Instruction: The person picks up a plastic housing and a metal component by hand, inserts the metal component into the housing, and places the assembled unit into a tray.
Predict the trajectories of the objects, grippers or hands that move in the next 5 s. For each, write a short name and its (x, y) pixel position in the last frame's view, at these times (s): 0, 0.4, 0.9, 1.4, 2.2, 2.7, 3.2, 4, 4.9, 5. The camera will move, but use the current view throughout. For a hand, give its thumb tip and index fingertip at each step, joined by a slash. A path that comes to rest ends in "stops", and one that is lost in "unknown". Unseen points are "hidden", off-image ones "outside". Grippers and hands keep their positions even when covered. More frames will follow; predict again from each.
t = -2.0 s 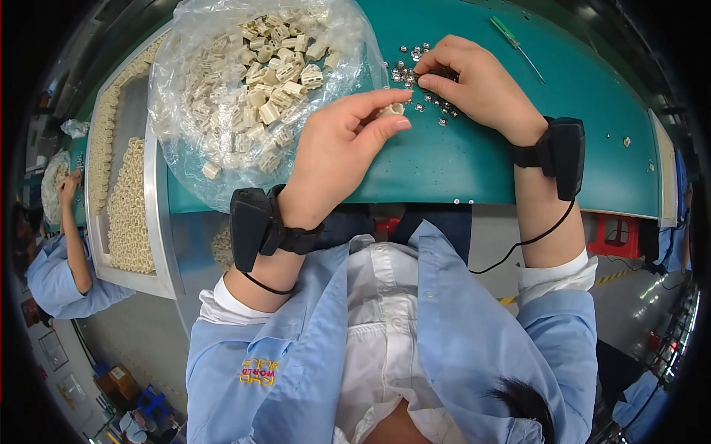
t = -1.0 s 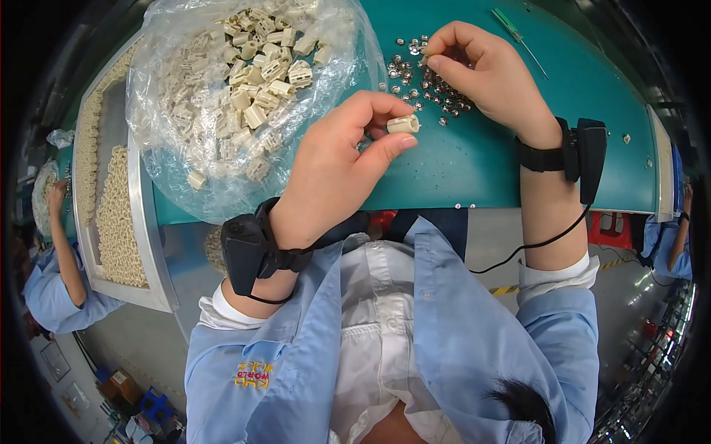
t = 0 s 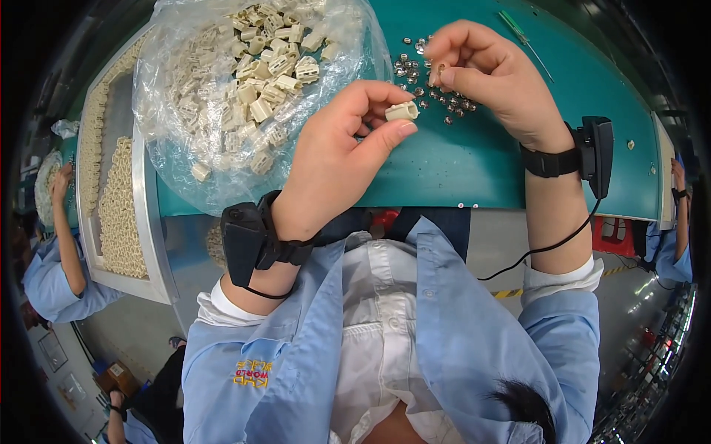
cream plastic housing: (401, 111) (400, 109) (402, 115) (403, 122) (300, 153) hidden hidden hidden hidden hidden
small silver metal component: (441, 69) (430, 88) (415, 106) hidden hidden hidden hidden hidden hidden hidden
cream plastic housing: hidden hidden hidden hidden hidden hidden hidden hidden (298, 70) (326, 81)
left hand: (406, 128)/(404, 101) (405, 125)/(401, 98) (405, 125)/(402, 106) (402, 133)/(400, 103) (300, 165)/(286, 134) (88, 215)/(83, 212) (108, 229)/(107, 230) (214, 147)/(209, 133) (268, 64)/(307, 52) (299, 59)/(341, 56)
right hand: (444, 72)/(436, 66) (437, 84)/(426, 76) (421, 108)/(407, 80) (415, 121)/(406, 104) (436, 59)/(439, 61) (438, 62)/(442, 65) (437, 64)/(441, 67) (437, 62)/(441, 63) (431, 59)/(435, 58) (434, 61)/(438, 58)

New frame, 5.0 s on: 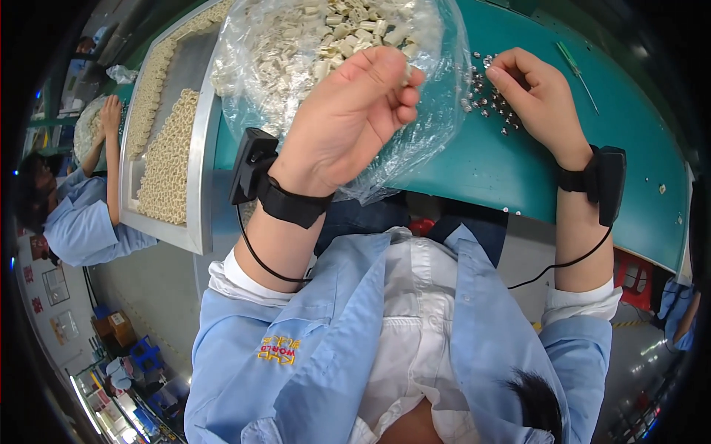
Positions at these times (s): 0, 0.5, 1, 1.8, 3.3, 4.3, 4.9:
cream plastic housing: (404, 73) (433, 110) (436, 120) (439, 110) (449, 109) (443, 107) (315, 114)
left hand: (384, 49)/(419, 55) (433, 85)/(460, 104) (435, 82)/(464, 103) (438, 108)/(451, 102) (440, 99)/(445, 96) (431, 103)/(441, 91) (313, 120)/(318, 87)
right hand: (494, 76)/(498, 74) (487, 94)/(488, 85) (494, 87)/(495, 80) (499, 84)/(490, 76) (464, 111)/(453, 90) (469, 105)/(468, 105) (494, 89)/(494, 91)

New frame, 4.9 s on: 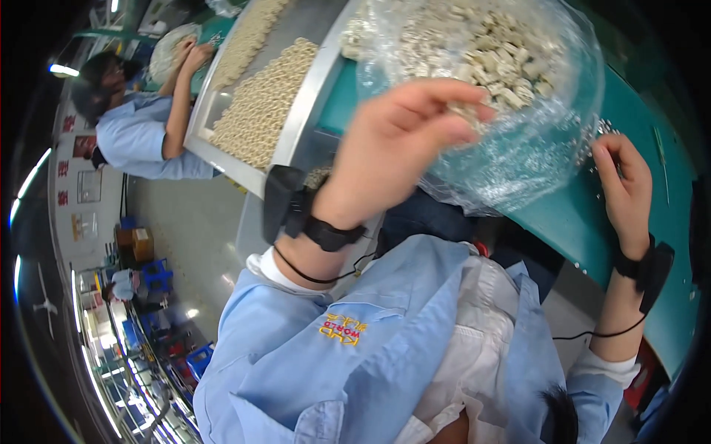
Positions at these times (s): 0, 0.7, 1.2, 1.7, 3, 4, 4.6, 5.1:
left hand: (464, 119)/(476, 91) (227, 112)/(224, 110) (227, 117)/(227, 117) (246, 78)/(253, 70) (569, 185)/(574, 168) (563, 196)/(569, 169) (558, 194)/(562, 170) (561, 195)/(562, 173)

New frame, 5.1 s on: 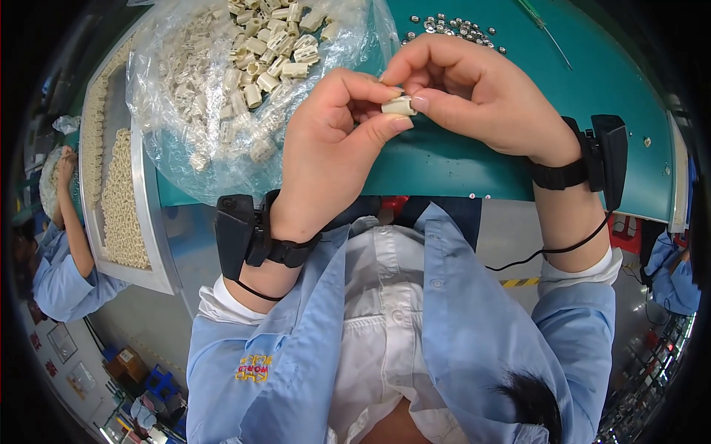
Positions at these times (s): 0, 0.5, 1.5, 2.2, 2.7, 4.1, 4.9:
left hand: (407, 118)/(394, 91) (403, 117)/(400, 89) (90, 205)/(84, 197) (112, 222)/(111, 221) (116, 176)/(117, 165) (374, 102)/(387, 78) (384, 112)/(397, 84)
right hand: (418, 101)/(391, 80) (427, 82)/(401, 67) (448, 59)/(444, 58) (442, 58)/(440, 58) (442, 52)/(439, 53) (431, 71)/(437, 59) (438, 61)/(435, 65)

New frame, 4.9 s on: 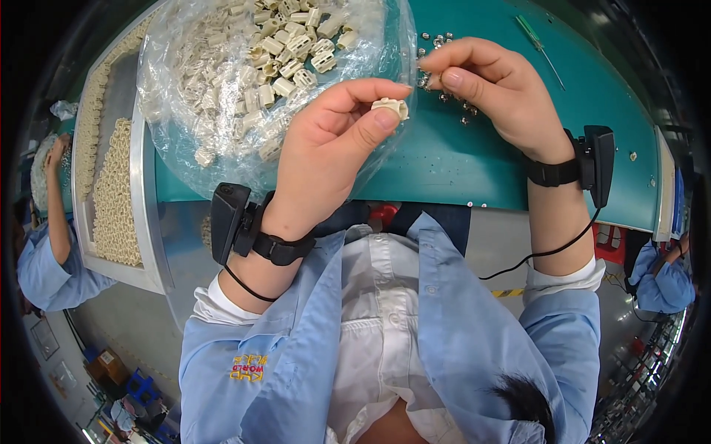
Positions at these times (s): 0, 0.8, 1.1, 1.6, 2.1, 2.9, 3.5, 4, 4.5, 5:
cream plastic housing: (390, 109) (391, 110) (394, 113) (386, 119) (384, 113) (394, 103) (397, 112) (375, 126) (229, 178) hidden
small silver metal component: (438, 77) (451, 69) hidden hidden hidden (402, 92) hidden hidden hidden hidden
left hand: (393, 114)/(405, 89) (396, 117)/(404, 92) (395, 119)/(402, 95) (389, 129)/(397, 104) (388, 127)/(391, 101) (391, 113)/(391, 94) (393, 116)/(395, 99) (361, 136)/(373, 105) (214, 189)/(222, 157) (76, 205)/(75, 197)
right hand: (445, 70)/(441, 74) (462, 67)/(441, 61) (452, 67)/(446, 59) (439, 71)/(434, 63) (438, 67)/(431, 58) (420, 102)/(413, 92) (412, 118)/(412, 106) (426, 79)/(433, 76) (442, 79)/(446, 78) (440, 82)/(446, 83)

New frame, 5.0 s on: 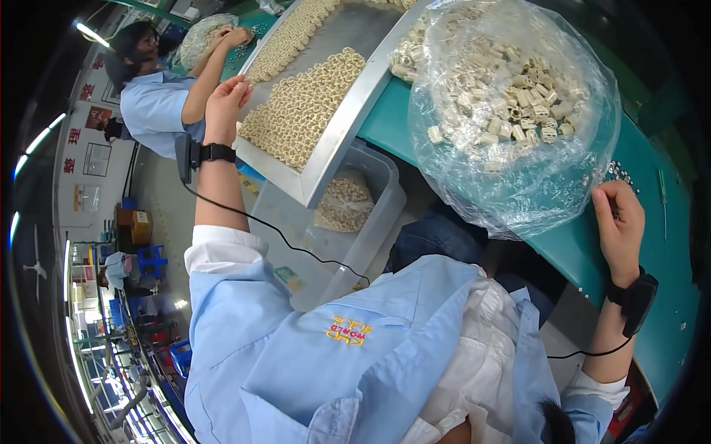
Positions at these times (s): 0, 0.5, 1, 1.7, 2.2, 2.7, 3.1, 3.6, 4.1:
cream plastic housing: hidden hidden hidden hidden hidden (565, 189) (571, 195) (570, 204) (569, 203)
small silver metal component: hidden hidden hidden hidden hidden hidden hidden (606, 194) (595, 205)
left hand: (243, 82)/(245, 75) (255, 104)/(250, 102) (248, 103)/(244, 105) (523, 132)/(528, 122) (517, 119)/(525, 110) (568, 201)/(576, 180) (575, 208)/(581, 186) (569, 219)/(580, 194) (568, 215)/(577, 195)
right hand: (597, 194)/(599, 196) (599, 193)/(601, 195) (598, 194)/(600, 196) (609, 177)/(609, 178) (605, 179)/(605, 179) (588, 195)/(591, 187) (590, 195)/(595, 192) (611, 197)/(605, 183) (601, 207)/(594, 199)

